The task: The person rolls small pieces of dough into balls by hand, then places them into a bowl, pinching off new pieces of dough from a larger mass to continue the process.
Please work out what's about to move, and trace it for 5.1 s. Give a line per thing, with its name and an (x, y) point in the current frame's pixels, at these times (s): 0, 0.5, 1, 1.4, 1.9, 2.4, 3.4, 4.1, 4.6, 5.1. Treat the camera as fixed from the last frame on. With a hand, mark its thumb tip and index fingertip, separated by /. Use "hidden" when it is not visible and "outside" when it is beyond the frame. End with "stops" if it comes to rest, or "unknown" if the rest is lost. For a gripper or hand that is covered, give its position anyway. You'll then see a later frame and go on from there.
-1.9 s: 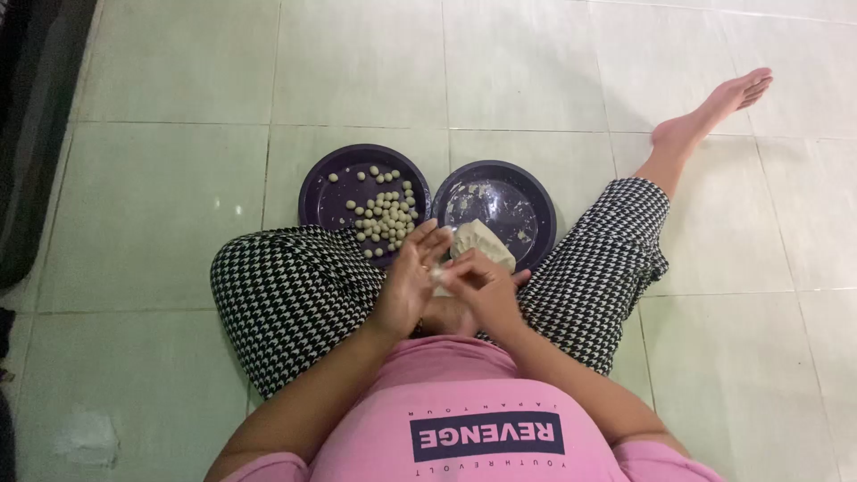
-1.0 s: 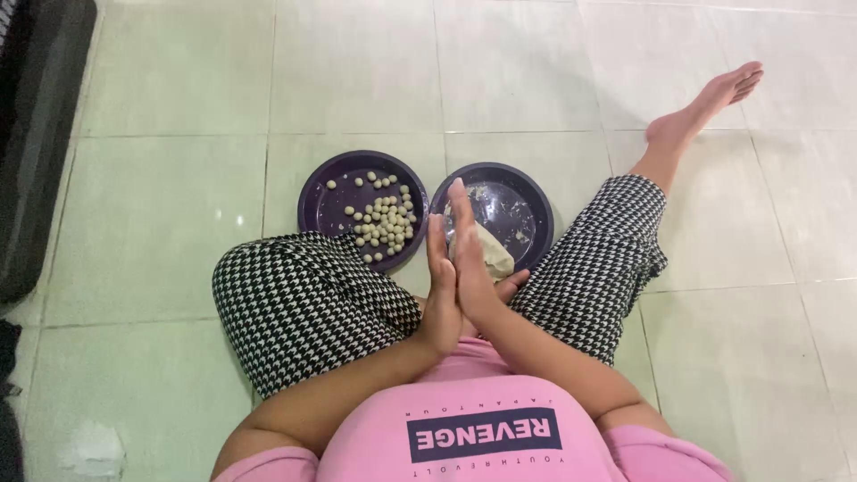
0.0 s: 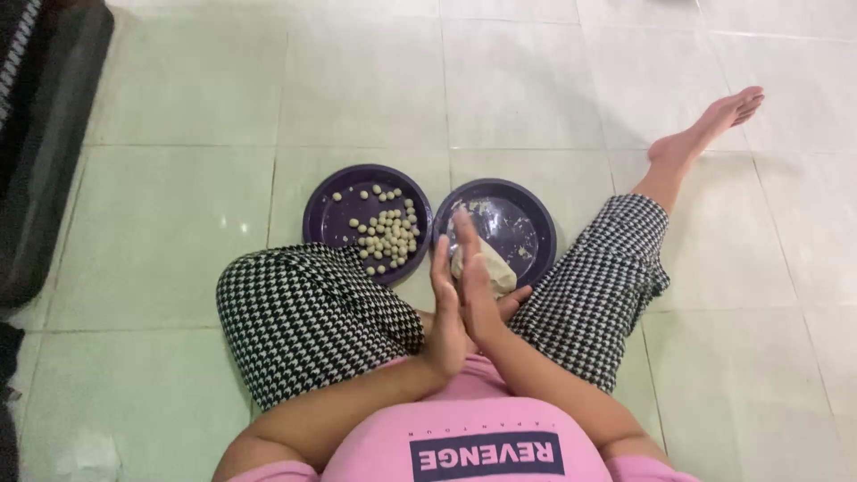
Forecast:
left hand: (451, 288)/(440, 244) (423, 269)/(417, 230) (433, 277)/(439, 228) (431, 278)/(432, 242) (425, 266)/(423, 220) (440, 282)/(443, 235) (439, 273)/(439, 234) (429, 269)/(427, 228) (414, 282)/(417, 225) (425, 269)/(432, 223)
right hand: (459, 268)/(468, 199) (455, 281)/(463, 213) (463, 264)/(468, 201) (471, 262)/(474, 201) (470, 275)/(471, 212) (481, 268)/(478, 208) (492, 264)/(481, 206) (495, 284)/(461, 212) unknown

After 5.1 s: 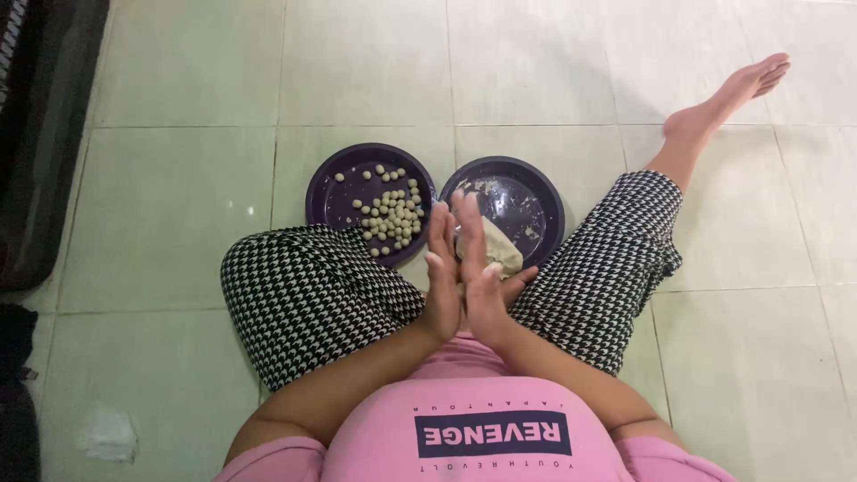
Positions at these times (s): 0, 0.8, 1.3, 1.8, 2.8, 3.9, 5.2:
left hand: (426, 251)/(434, 205) (436, 252)/(422, 204) (459, 260)/(446, 214) (449, 267)/(443, 219) (451, 258)/(441, 220) (429, 238)/(420, 203) (433, 243)/(410, 210)

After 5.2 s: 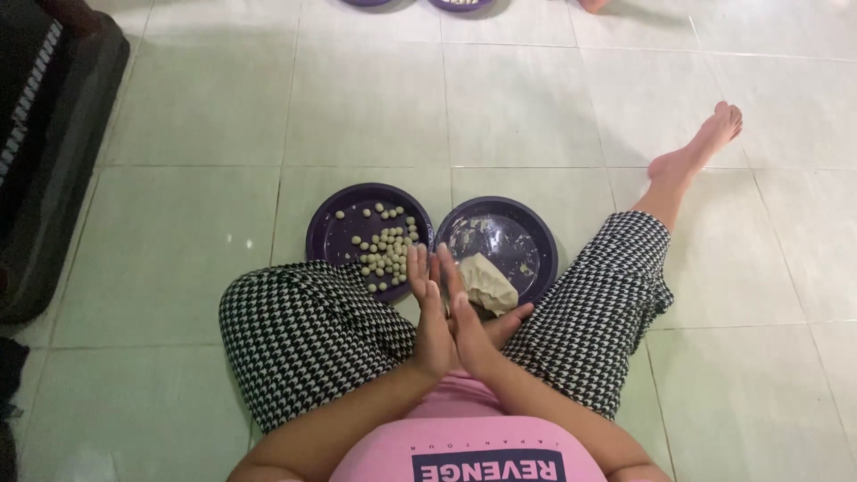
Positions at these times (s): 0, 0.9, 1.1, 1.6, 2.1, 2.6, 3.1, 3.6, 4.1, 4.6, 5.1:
small dough piece: hidden hidden hidden hidden hidden hidden hidden (493, 290) (462, 288) hidden hidden
left hand: (429, 282)/(407, 249) (440, 278)/(417, 244) (446, 289)/(427, 252) (426, 256)/(416, 239) (379, 259)/(388, 259) (496, 293)/(498, 290) (492, 283)/(485, 288) (494, 290)/(491, 288) (463, 297)/(449, 295) (431, 272)/(436, 242) (443, 289)/(431, 251)
right hand: (534, 287)/(473, 247) (534, 288)/(470, 252) (533, 282)/(468, 247) (454, 282)/(452, 253) (395, 250)/(396, 229) (502, 294)/(502, 286) (500, 300)/(498, 295) (498, 294)/(496, 290) (468, 290)/(459, 278) (472, 280)/(462, 232) (476, 278)/(478, 217)

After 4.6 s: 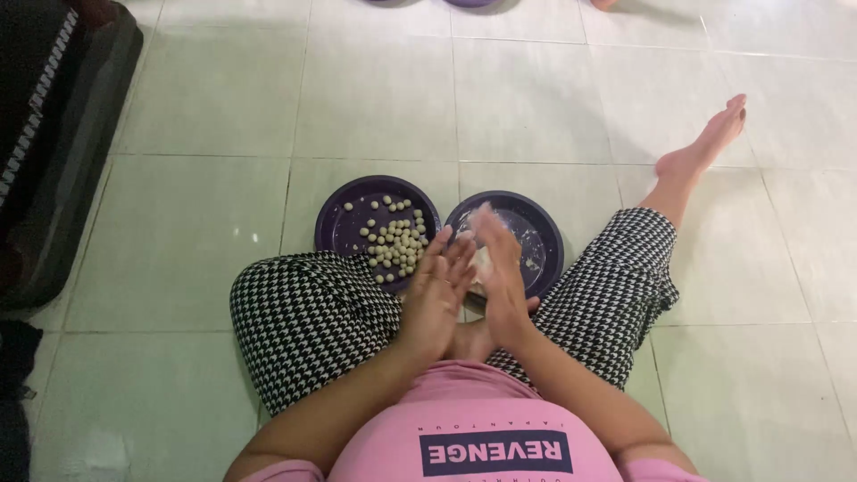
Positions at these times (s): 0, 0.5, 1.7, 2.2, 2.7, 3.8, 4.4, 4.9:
left hand: (440, 259)/(444, 231) (452, 276)/(440, 239) (419, 278)/(427, 218) (446, 293)/(455, 234) (460, 269)/(437, 225) (443, 298)/(452, 229) (426, 287)/(432, 227) (430, 286)/(440, 235)
right hand: (481, 267)/(472, 220) (485, 265)/(488, 206) (466, 256)/(493, 209) (516, 263)/(508, 209) (495, 279)/(494, 213) (489, 260)/(490, 210) (477, 262)/(479, 218) (486, 263)/(487, 221)

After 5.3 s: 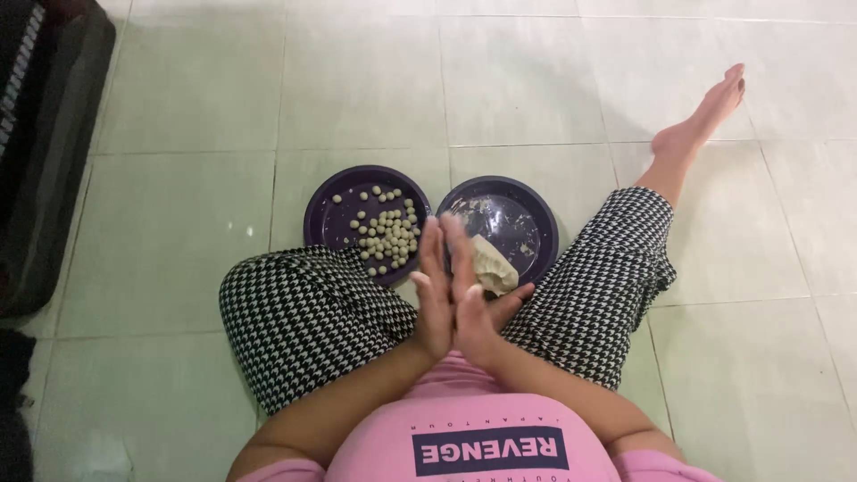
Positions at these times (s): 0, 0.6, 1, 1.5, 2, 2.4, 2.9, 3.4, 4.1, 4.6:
left hand: (413, 269)/(428, 214) (431, 274)/(441, 222) (420, 270)/(423, 223) (436, 280)/(438, 234) (414, 270)/(426, 219) (428, 285)/(445, 227) (416, 269)/(424, 220) (435, 277)/(426, 233) (427, 275)/(428, 230) (431, 273)/(432, 220)
right hand: (464, 268)/(467, 223) (464, 263)/(467, 220) (462, 269)/(464, 228) (463, 253)/(465, 219) (460, 258)/(462, 225) (458, 251)/(460, 221) (450, 266)/(452, 237) (459, 255)/(460, 230) (458, 264)/(458, 242) unknown

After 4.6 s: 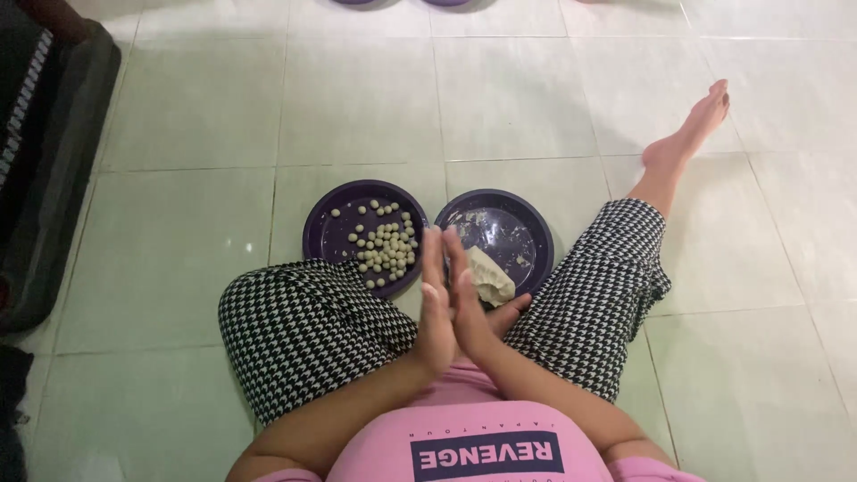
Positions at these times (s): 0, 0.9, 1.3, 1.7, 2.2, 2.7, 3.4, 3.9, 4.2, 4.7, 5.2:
small dough piece: hidden hidden hidden hidden hidden hidden (481, 268) (468, 276) (438, 296) hidden hidden
left hand: (425, 282)/(426, 230) (441, 266)/(428, 234) (428, 253)/(412, 238) (384, 252)/(401, 256) (427, 248)/(421, 240) (460, 279)/(460, 284) (479, 266)/(479, 262) (463, 280)/(459, 277) (429, 261)/(437, 232) (425, 256)/(404, 224) (415, 268)/(404, 228)

